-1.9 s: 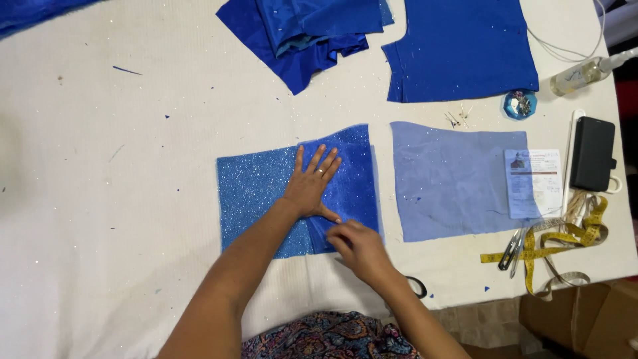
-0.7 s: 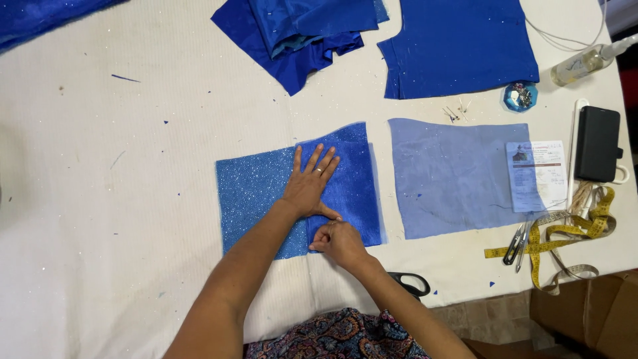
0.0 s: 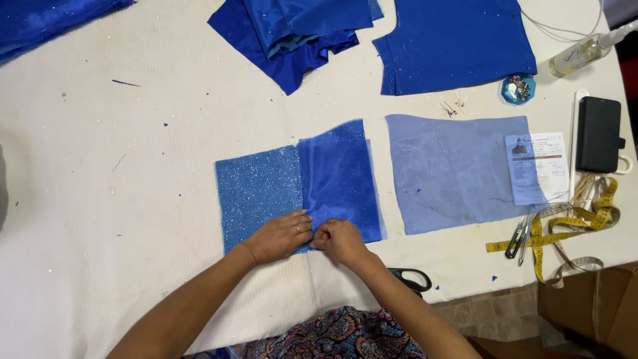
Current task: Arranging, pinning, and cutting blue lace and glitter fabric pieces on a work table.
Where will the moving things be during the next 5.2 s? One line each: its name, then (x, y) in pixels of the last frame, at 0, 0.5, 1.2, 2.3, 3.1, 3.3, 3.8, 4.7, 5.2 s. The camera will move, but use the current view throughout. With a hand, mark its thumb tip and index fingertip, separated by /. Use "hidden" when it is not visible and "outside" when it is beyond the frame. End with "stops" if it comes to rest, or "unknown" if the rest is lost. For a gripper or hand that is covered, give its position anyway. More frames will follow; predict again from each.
black-handled fabric scissors: (409, 280) (409, 280) (409, 280) (409, 280) (409, 280) (409, 280) (409, 280) (388, 286) (370, 241)
left hand: (308, 238)/(311, 235) (309, 248)/(312, 239) (311, 250)/(312, 244) (312, 237)/(316, 232) (320, 231)/(322, 225) (320, 230)/(323, 224) (319, 230)/(321, 223) (320, 223)/(321, 222) (317, 222)/(320, 221)
right hand: (312, 243)/(316, 241) (327, 254)/(321, 243) (321, 255)/(318, 243) (319, 240)/(321, 235) (321, 236)/(322, 232) (322, 235)/(321, 232) (324, 233)/(322, 230) (403, 314)/(402, 298) (370, 264)/(392, 246)

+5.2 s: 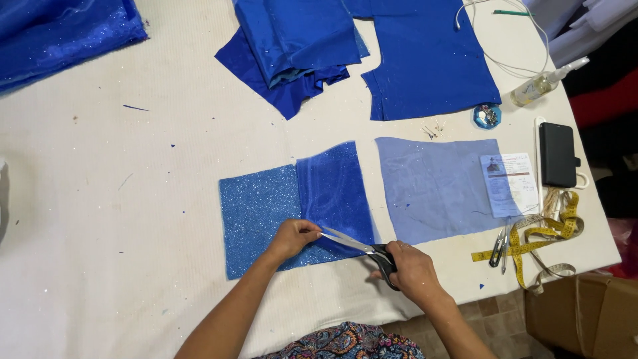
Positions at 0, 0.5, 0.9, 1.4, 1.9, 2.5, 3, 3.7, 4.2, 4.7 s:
black-handled fabric scissors: (370, 250) (369, 249) (369, 248) (376, 234) (330, 213) (333, 211) (333, 210) (349, 219) (368, 240) (332, 212)
right hand: (371, 273)/(390, 255) (373, 269)/(392, 255) (391, 264)/(393, 254) (366, 259)/(380, 248) (323, 240)/(336, 228) (322, 234)/(334, 226) (322, 232)/(334, 225) (343, 241)/(356, 233) (367, 260)/(387, 246) (321, 238)/(337, 223)

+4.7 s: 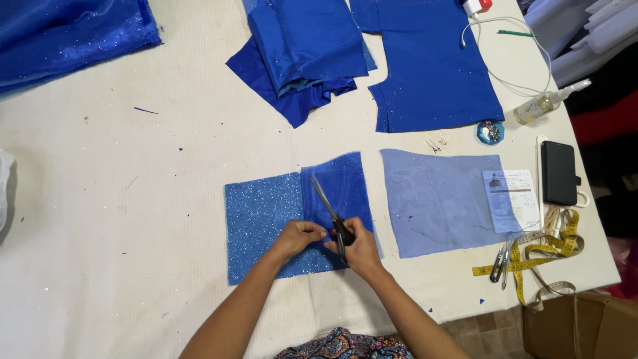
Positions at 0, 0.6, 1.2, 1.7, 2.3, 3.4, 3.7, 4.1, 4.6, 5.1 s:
folded sheer blue fabric piece: (338, 203) (335, 194) (339, 188) (340, 187) (342, 191) stops
black-handled fabric scissors: (336, 219) (348, 207) (357, 192) (356, 192) (382, 219) (386, 220) stops
left hand: (325, 234)/(326, 231) (330, 230)/(331, 218) (340, 214)/(342, 205) (341, 210)/(341, 205) (341, 214)/(342, 210) stops
right hand: (325, 246)/(341, 231) (335, 230)/(347, 223) (342, 216)/(353, 212) (340, 216)/(352, 212) (389, 243)/(403, 221) (408, 228)/(406, 223) (408, 232)/(406, 226) (407, 233)/(406, 226) (402, 236)/(406, 228) (393, 246)/(409, 230)

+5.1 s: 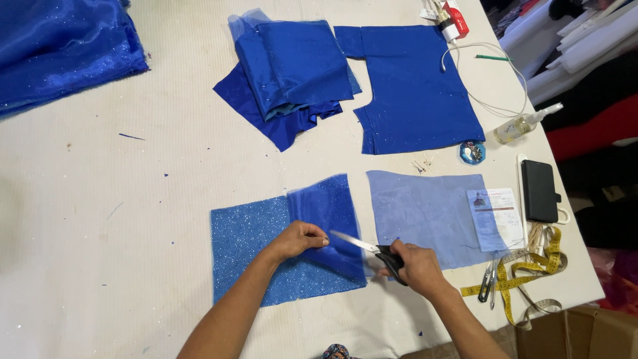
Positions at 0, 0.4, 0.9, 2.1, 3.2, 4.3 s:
folded sheer blue fabric piece: (327, 219) (332, 223) (331, 238) (396, 229) (426, 215) (443, 216)
black-handled fabric scissors: (374, 249) (347, 319) (338, 315) stops
left hand: (327, 243)/(328, 242) (327, 253)/(327, 253) (290, 280)/(293, 272) (301, 284)/(289, 260) (384, 232)/(366, 227) (386, 229)/(378, 227)
right hand: (381, 273)/(396, 256) (359, 329)/(367, 317) (374, 287)/(377, 289) (466, 236)/(445, 219) (481, 189)/(456, 170) (492, 217)/(501, 215)

